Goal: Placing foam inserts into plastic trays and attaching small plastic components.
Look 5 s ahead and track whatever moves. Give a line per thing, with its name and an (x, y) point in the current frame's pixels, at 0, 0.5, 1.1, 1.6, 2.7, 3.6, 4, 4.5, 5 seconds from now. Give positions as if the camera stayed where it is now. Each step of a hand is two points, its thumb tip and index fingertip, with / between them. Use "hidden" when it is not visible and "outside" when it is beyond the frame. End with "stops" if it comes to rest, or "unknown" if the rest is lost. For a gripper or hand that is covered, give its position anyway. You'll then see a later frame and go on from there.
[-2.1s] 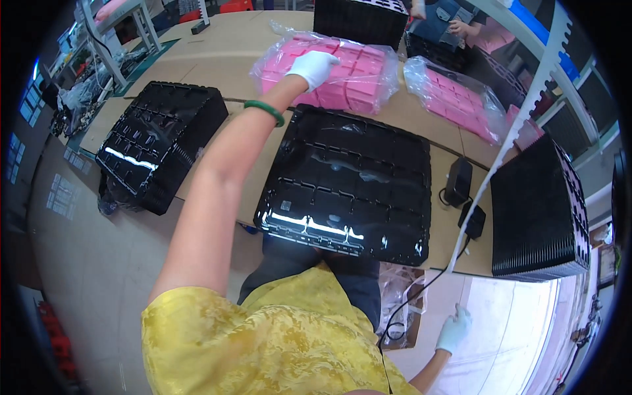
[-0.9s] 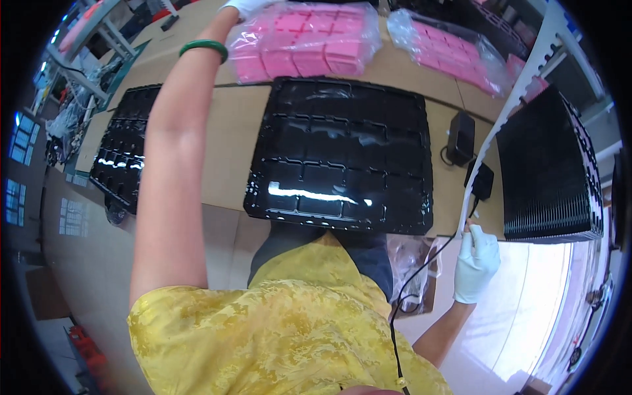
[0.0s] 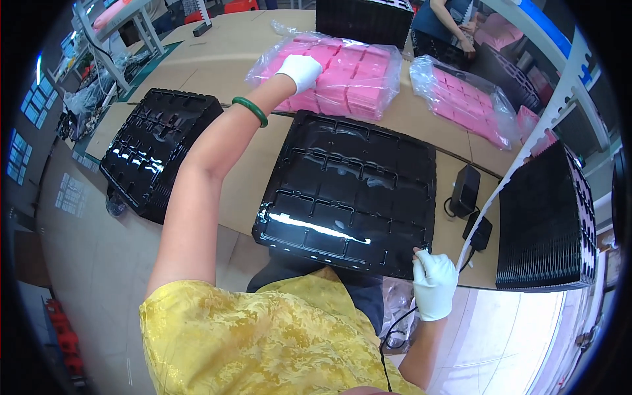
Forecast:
pink foam insert sheet with cross-shaped slots: (336, 65) (338, 67) (331, 62) (354, 74) (352, 216) (374, 182) (379, 225) (366, 209) (372, 215)
left hand: (310, 82)/(311, 76) (313, 71)/(304, 71) (321, 41)/(314, 46) (389, 192)/(389, 163) (317, 176)/(319, 174) (418, 139)/(449, 81) (402, 113)/(438, 75) (316, 153)/(345, 93) (308, 189)/(312, 183)
right hand: (418, 259)/(418, 254) (412, 256)/(414, 252) (408, 249)/(408, 243) (421, 177)/(397, 145) (428, 210)/(429, 201) (422, 166)/(395, 150) (442, 198)/(410, 177) (421, 224)/(401, 197) (464, 217)/(460, 208)

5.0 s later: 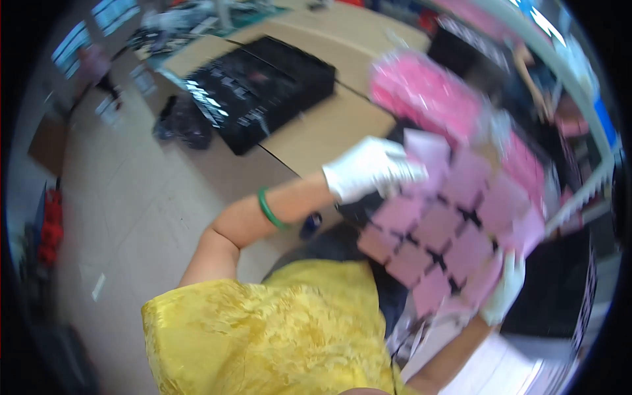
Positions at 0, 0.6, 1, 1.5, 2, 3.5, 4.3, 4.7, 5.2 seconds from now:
pink foam insert sheet with cross-shaped slots: (452, 219) (427, 203) (423, 204) (426, 199) (435, 200) (428, 199) stops
left hand: (425, 175)/(420, 174) (416, 132)/(413, 128) (414, 133)/(409, 124) (409, 136)/(406, 121) (392, 196)/(400, 180) (401, 210)/(408, 168) (391, 275)/(419, 239) (357, 248)/(381, 206) (368, 244)/(384, 205)
right hand: (509, 251)/(506, 245) (484, 214)/(488, 217) (481, 210)/(489, 209) (488, 226)/(495, 222) (480, 267)/(486, 261) (453, 233)/(469, 217) (418, 269)/(436, 246) (427, 289)/(450, 263) (435, 279)/(449, 258)

